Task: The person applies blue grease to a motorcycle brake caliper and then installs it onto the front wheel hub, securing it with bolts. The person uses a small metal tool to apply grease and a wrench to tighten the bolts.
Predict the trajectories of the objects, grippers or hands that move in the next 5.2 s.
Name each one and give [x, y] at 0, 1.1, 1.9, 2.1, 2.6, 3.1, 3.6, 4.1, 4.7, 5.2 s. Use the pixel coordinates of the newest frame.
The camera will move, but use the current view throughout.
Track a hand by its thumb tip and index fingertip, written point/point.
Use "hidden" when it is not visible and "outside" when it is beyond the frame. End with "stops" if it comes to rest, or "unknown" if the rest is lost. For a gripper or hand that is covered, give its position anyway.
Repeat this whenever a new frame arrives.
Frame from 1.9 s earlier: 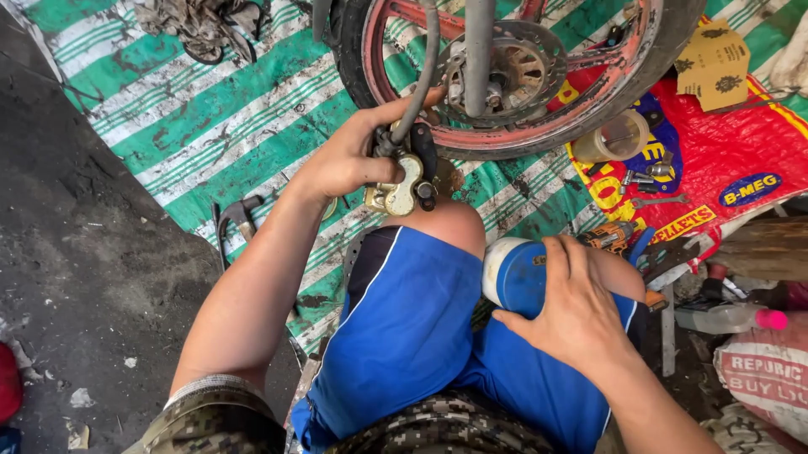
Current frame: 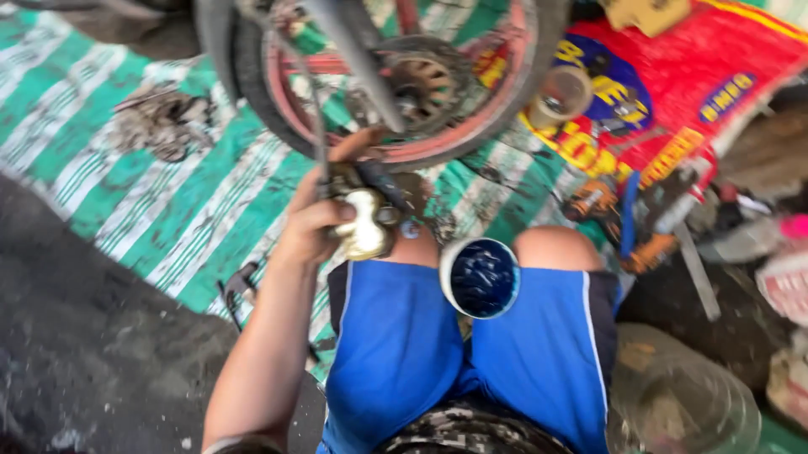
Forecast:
gold brake caliper: [367, 219] [376, 206] [313, 233] [301, 234] [293, 242] stops
metal caliper pin bolt: hidden hidden [333, 154] [330, 161] [325, 172] [324, 169] [333, 164] [350, 169] [371, 162] [353, 170]
left hand: [349, 221]/[372, 134] [376, 213]/[378, 144] [295, 226]/[347, 172] [285, 232]/[339, 184] [276, 239]/[342, 193] [279, 238]/[340, 195] [275, 237]/[346, 189] [272, 245]/[350, 188] [270, 247]/[351, 178] [273, 247]/[354, 179]
right hand: [729, 287]/[750, 255] [398, 161]/[388, 157] [534, 283]/[496, 274] [481, 225]/[425, 208] [422, 175]/[354, 162] [417, 165]/[355, 148] [404, 191]/[363, 146] [373, 183]/[341, 128] [380, 162]/[367, 116] [414, 173]/[360, 154]

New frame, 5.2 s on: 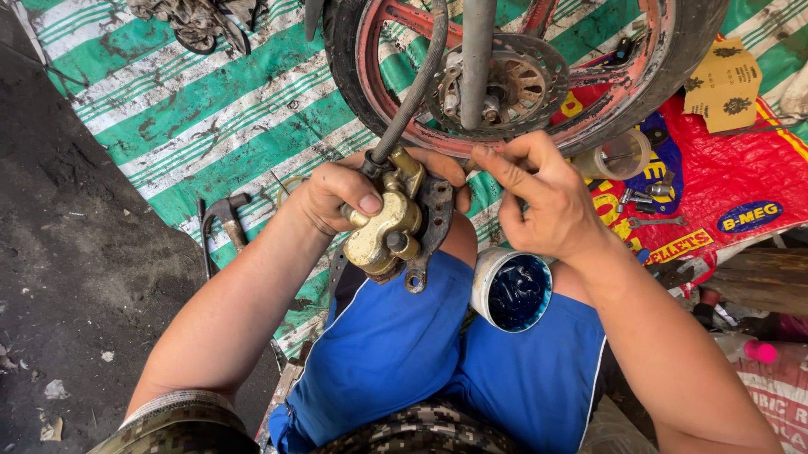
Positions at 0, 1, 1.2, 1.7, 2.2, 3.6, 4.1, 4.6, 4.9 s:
gold brake caliper: [391, 224] [406, 226] [413, 223] [428, 228] [409, 231] [402, 230] [404, 228] [401, 230] [397, 229]
metal caliper pin bolt: [471, 165] [475, 153] [480, 154] [549, 124] [429, 161] hidden hidden hidden hidden
left hand: [374, 222]/[477, 178] [387, 213]/[476, 178] [396, 214]/[477, 177] [426, 215]/[476, 130] [406, 216]/[462, 140] [399, 214]/[449, 165] [399, 211]/[446, 137] [396, 215]/[449, 144] [397, 214]/[445, 156]
right hand: [513, 187]/[476, 148] [504, 179]/[491, 159] [491, 174]/[481, 162] [545, 140]/[541, 131] [454, 177]/[434, 160] [424, 173]/[459, 153] [413, 177]/[450, 144] [417, 165]/[452, 152] [428, 167]/[457, 155]

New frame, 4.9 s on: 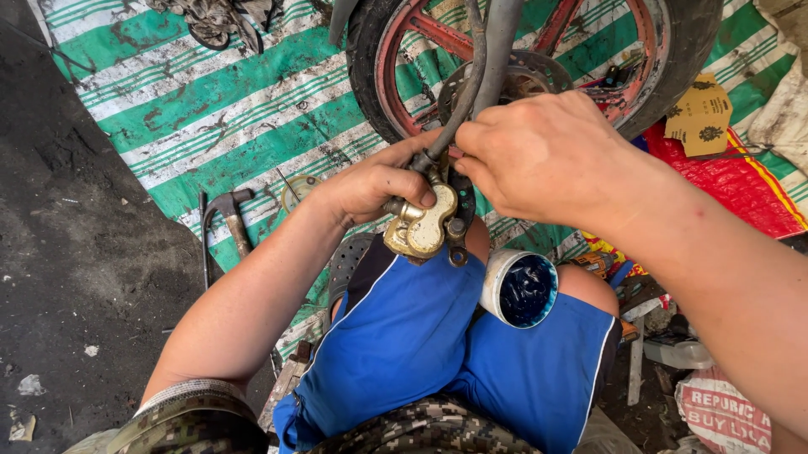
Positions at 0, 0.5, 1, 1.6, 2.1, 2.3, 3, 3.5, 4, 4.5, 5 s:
right hand: [460, 162]/[485, 153] [451, 173]/[484, 152] [460, 163]/[484, 154] [465, 168]/[483, 153] [466, 164]/[479, 155] [452, 160]/[476, 155] [454, 163]/[472, 158] [463, 169]/[467, 166] [461, 167]/[486, 154] [457, 164]/[478, 155] [467, 163]/[476, 154]

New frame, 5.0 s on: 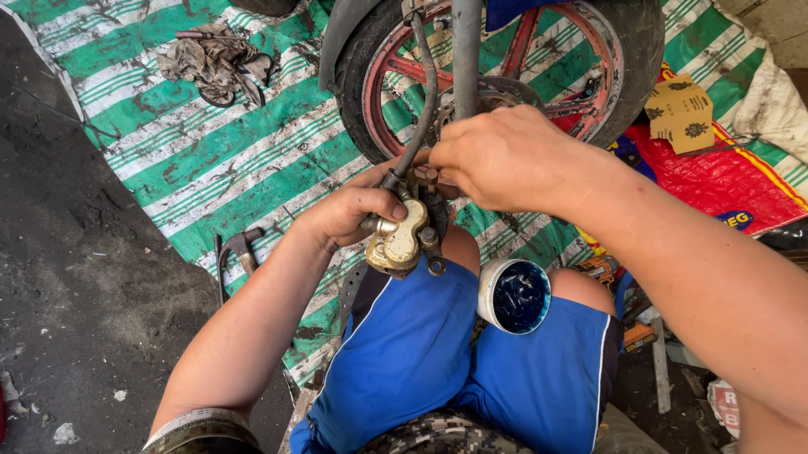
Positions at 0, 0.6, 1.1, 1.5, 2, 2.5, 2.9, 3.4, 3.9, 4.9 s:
metal caliper pin bolt: [427, 177] [427, 175] [428, 174] [439, 185] [448, 179] [435, 182] hidden hidden hidden hidden
left hand: [409, 220]/[450, 161] [413, 220]/[443, 173] [414, 216]/[441, 173] [412, 218]/[444, 174] [407, 217]/[451, 158] [406, 217]/[442, 172] [406, 216]/[436, 175] [409, 217]/[434, 179] [409, 218]/[438, 171] [409, 212]/[436, 168]
right hand: [439, 179]/[447, 171] [426, 183]/[453, 170] [436, 184]/[442, 168] [448, 176]/[430, 176] [458, 173]/[444, 165] [447, 174]/[442, 171] [423, 176]/[447, 171] [427, 176]/[441, 170] [424, 181]/[443, 169] [425, 178]/[431, 167]

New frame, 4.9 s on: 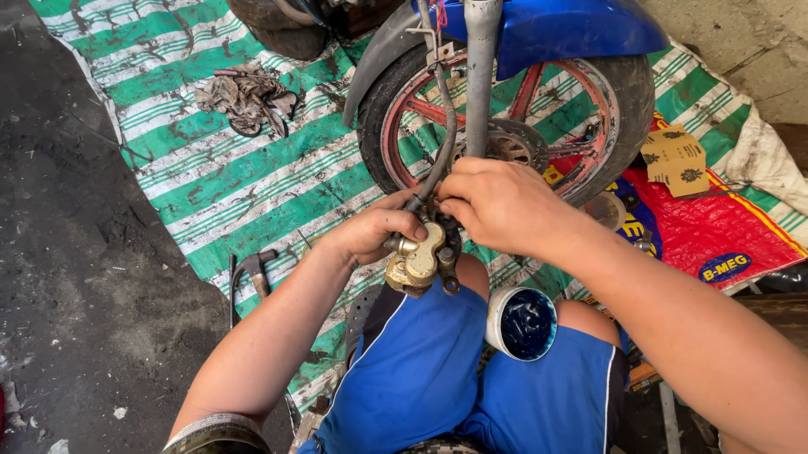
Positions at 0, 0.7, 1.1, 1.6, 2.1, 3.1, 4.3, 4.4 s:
right hand: [441, 204]/[446, 195] [434, 201]/[450, 198] [438, 201]/[448, 193] [436, 201]/[430, 196] [434, 204]/[435, 195] [448, 193]/[440, 181] [422, 204]/[429, 194] [425, 206]/[430, 198]

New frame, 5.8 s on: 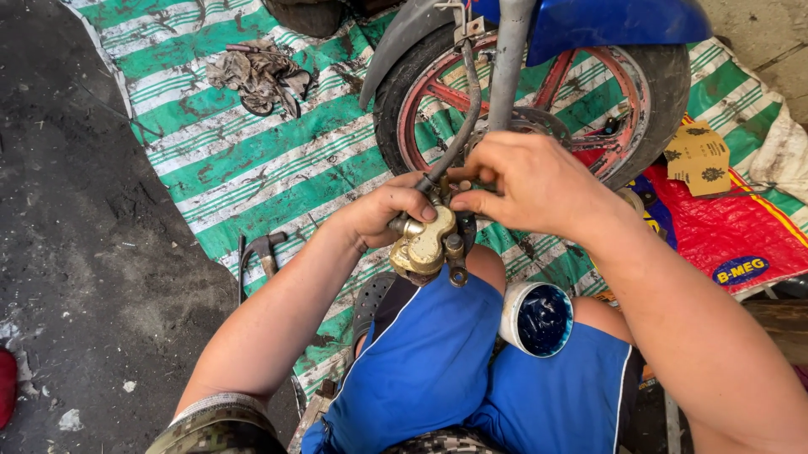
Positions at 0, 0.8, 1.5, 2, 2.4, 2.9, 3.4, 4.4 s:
gold brake caliper: [429, 238] [429, 238] [425, 237] [424, 236] [424, 237] [423, 237] [426, 235] [386, 221]
metal caliper pin bolt: [461, 188] [460, 187] [457, 188] [456, 187] [455, 187] [454, 186] [503, 178] [579, 166]
left hand: [439, 217]/[467, 190] [445, 219]/[468, 192] [438, 219]/[461, 191] [434, 218]/[454, 191] [431, 218]/[454, 191] [432, 217]/[458, 189] [433, 218]/[458, 189] [393, 210]/[393, 185]
right hand: [454, 192]/[467, 178] [461, 190]/[473, 186] [472, 191]/[468, 181] [449, 192]/[472, 195] [451, 190]/[461, 187] [457, 195]/[472, 184] [457, 189]/[467, 190] [596, 171]/[587, 163]

